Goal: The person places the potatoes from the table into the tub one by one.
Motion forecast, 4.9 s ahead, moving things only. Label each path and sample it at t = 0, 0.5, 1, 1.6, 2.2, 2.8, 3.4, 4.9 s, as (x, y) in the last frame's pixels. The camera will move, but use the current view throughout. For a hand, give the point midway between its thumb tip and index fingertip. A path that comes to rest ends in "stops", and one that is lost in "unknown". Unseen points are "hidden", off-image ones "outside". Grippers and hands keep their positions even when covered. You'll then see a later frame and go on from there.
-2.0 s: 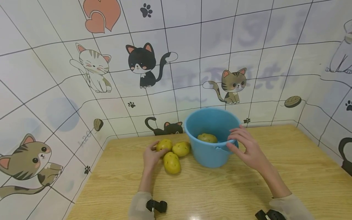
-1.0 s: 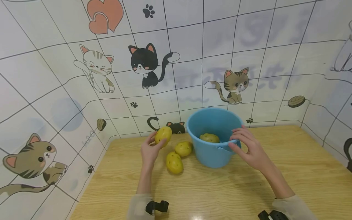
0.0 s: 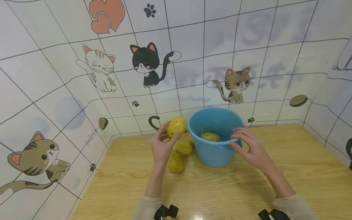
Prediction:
yellow potato: (176, 127) (186, 126) (196, 124) (221, 135) stops
left hand: (176, 128) (185, 128) (196, 125) (202, 127) (198, 131) (192, 135) (187, 140) (179, 158)

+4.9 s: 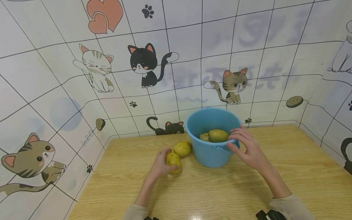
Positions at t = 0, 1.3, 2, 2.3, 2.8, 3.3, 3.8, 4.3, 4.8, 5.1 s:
yellow potato: (174, 163) (170, 155) (171, 141) (172, 136) (181, 128) (192, 125) (202, 125) hidden hidden hidden
left hand: (177, 159) (174, 152) (174, 139) (174, 134) (182, 126) (193, 123) (202, 123) (205, 126) (200, 127) (196, 128)

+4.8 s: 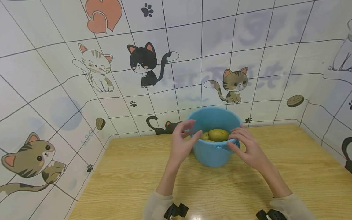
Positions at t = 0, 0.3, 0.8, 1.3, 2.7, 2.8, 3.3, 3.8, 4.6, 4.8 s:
yellow potato: (184, 149) (184, 149) (184, 149) (184, 149) (184, 149) (184, 149) (183, 147) (182, 147) (176, 136) (175, 133)
left hand: (200, 127) (195, 128) (188, 128) (181, 131) (180, 142) (181, 143) (184, 145) (183, 146) (177, 136) (175, 133)

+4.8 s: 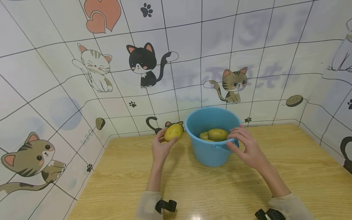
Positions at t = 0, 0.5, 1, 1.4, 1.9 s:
yellow potato: (174, 133) (174, 126) (183, 124) (188, 124) (193, 123)
left hand: (175, 133) (175, 127) (183, 125) (188, 126) (193, 123)

